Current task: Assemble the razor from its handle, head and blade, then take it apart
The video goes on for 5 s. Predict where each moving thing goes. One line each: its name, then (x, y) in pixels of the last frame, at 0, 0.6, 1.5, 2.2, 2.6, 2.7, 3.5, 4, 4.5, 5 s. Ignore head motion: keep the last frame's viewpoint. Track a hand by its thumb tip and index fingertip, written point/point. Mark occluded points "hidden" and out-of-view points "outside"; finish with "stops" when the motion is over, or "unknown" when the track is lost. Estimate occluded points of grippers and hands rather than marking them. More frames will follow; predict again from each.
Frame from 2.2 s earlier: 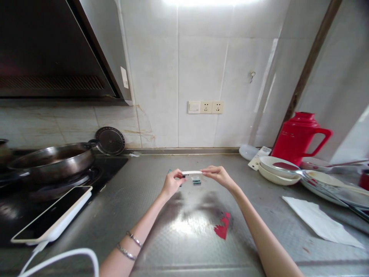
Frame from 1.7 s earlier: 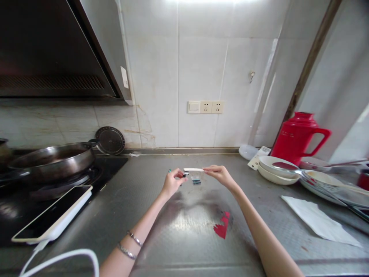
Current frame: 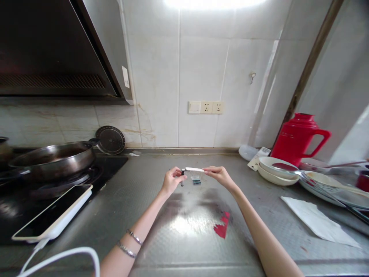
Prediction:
white toothbrush: (199, 170) (197, 170) (191, 177) (192, 178) (191, 181) (190, 180) (190, 181) (190, 187) (186, 189) (199, 167)
black and silver razor handle: (182, 178) (183, 178) (178, 171) stops
left hand: (187, 177)/(182, 176) (188, 177)/(183, 176) (179, 171)/(183, 173) (179, 172)/(181, 172) (178, 172)/(181, 172) (179, 172)/(182, 172) (178, 172)/(182, 173) (183, 175)/(184, 173) (183, 175)/(183, 173) (179, 170)/(182, 172)
right hand: (205, 172)/(202, 170) (204, 173)/(201, 171) (191, 189)/(191, 177) (192, 191)/(192, 180) (190, 193)/(191, 182) (190, 192)/(191, 181) (189, 195)/(191, 182) (188, 195)/(191, 184) (184, 198)/(187, 186) (201, 171)/(195, 174)

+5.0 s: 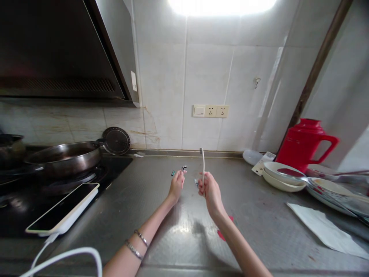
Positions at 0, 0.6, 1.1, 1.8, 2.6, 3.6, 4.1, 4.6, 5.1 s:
white toothbrush: (204, 169) (199, 170) (199, 172) (202, 173) (200, 176) (205, 161) (188, 191) (192, 184) (191, 189)
black and silver razor handle: (182, 172) (183, 178) (187, 183) (185, 181) (185, 182) (181, 183) (182, 185) stops
left hand: (183, 172)/(186, 174) (186, 173)/(186, 178) (189, 176)/(191, 182) (187, 174)/(190, 181) (186, 173)/(183, 188) (181, 169)/(181, 184) stops
right hand: (206, 173)/(199, 176) (204, 168)/(208, 180) (202, 170)/(206, 181) (206, 171)/(209, 182) (207, 170)/(212, 178) (208, 165)/(207, 174) (190, 193)/(190, 201) stops

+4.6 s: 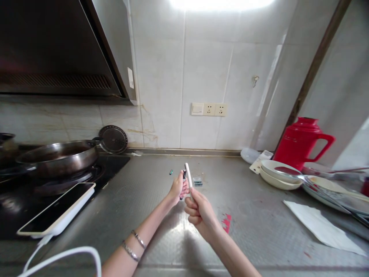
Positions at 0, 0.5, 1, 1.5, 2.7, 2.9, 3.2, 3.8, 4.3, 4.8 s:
white toothbrush: (190, 183) (189, 188) (187, 194) (195, 166) (197, 172) (192, 171) (198, 169) (196, 173) (200, 172) (201, 172)
right hand: (189, 190)/(190, 200) (189, 193)/(190, 202) (188, 195)/(188, 204) (196, 165)/(199, 172) (198, 170)/(201, 177) (197, 170)/(199, 177) (199, 169)/(201, 176) (198, 170)/(199, 178) (201, 170)/(202, 178) (202, 171)/(202, 177)

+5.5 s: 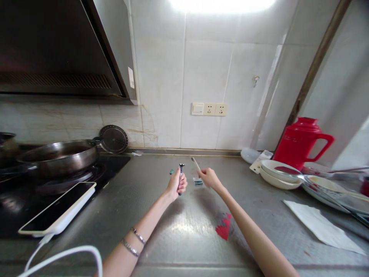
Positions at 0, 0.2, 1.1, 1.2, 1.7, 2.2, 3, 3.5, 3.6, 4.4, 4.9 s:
white toothbrush: (198, 168) (197, 183) (193, 195) stops
black and silver razor handle: (180, 179) (179, 179) (179, 180) (179, 180) (181, 180) (181, 181) (181, 181) (188, 180) stops
green and black razor cartridge: (198, 182) (198, 182) (198, 182) (198, 182) (198, 182) (198, 181) (193, 172) (191, 166) stops
left hand: (181, 166)/(181, 179) (180, 165)/(180, 179) (179, 166)/(180, 180) (179, 166)/(180, 180) (181, 167)/(182, 180) (181, 167)/(182, 181) (181, 169)/(185, 178) (193, 176)/(191, 178) stops
right hand: (198, 172)/(199, 179) (196, 181)/(199, 188) (197, 179)/(198, 182) (200, 177)/(199, 179) (199, 181)/(198, 183) (199, 180)/(199, 183) (196, 174)/(192, 172) (195, 168)/(193, 166) stops

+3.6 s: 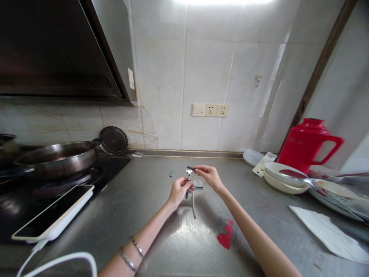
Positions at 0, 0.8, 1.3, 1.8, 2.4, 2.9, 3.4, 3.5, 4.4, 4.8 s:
black and silver razor handle: (188, 183) (188, 185) (189, 185) (189, 185) (188, 184) (181, 179) (183, 181) (186, 181) (187, 193) (187, 192)
green and black razor cartridge: (191, 168) (190, 170) (190, 170) (190, 170) (189, 168) (181, 163) (184, 164) (185, 167) (186, 181) (186, 180)
left hand: (194, 181)/(192, 182) (194, 182)/(193, 183) (195, 182)/(193, 184) (195, 181)/(193, 184) (193, 179)/(191, 180) (182, 172)/(185, 173) (182, 173)/(187, 175) (177, 174)/(181, 175) (172, 175)/(176, 175) (168, 173)/(169, 169)
right hand: (196, 170)/(193, 168) (195, 171)/(192, 170) (195, 171)/(193, 171) (196, 170)/(195, 171) (194, 170)/(193, 167) (187, 177)/(190, 186) (182, 182)/(188, 190) (185, 183)/(191, 190) (188, 193)/(191, 195) (200, 179)/(202, 185)

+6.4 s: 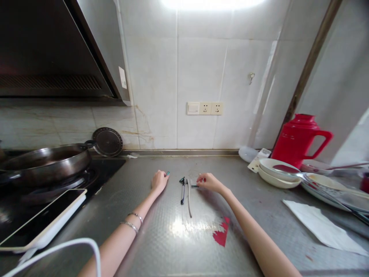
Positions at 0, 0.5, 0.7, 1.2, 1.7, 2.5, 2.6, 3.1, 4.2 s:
teal razor cartridge: (168, 174) (173, 171) (181, 170) (187, 176) (189, 178) (187, 180) (186, 180) (185, 175) (194, 183)
left hand: (169, 176)/(167, 178) (172, 173)/(173, 174) (178, 172)/(179, 172) (185, 179)/(186, 178) (188, 180)/(189, 181) (189, 181)/(189, 183) (188, 179)/(187, 181) (186, 175)/(186, 177) (185, 179)/(184, 183)
right hand: (199, 183)/(197, 184) (198, 178)/(196, 177) (196, 174)/(194, 172) (192, 175)/(192, 175) (190, 177)/(189, 179) (190, 178)/(189, 179) (190, 177)/(189, 179) (186, 181)/(187, 180) (198, 183)/(198, 183)

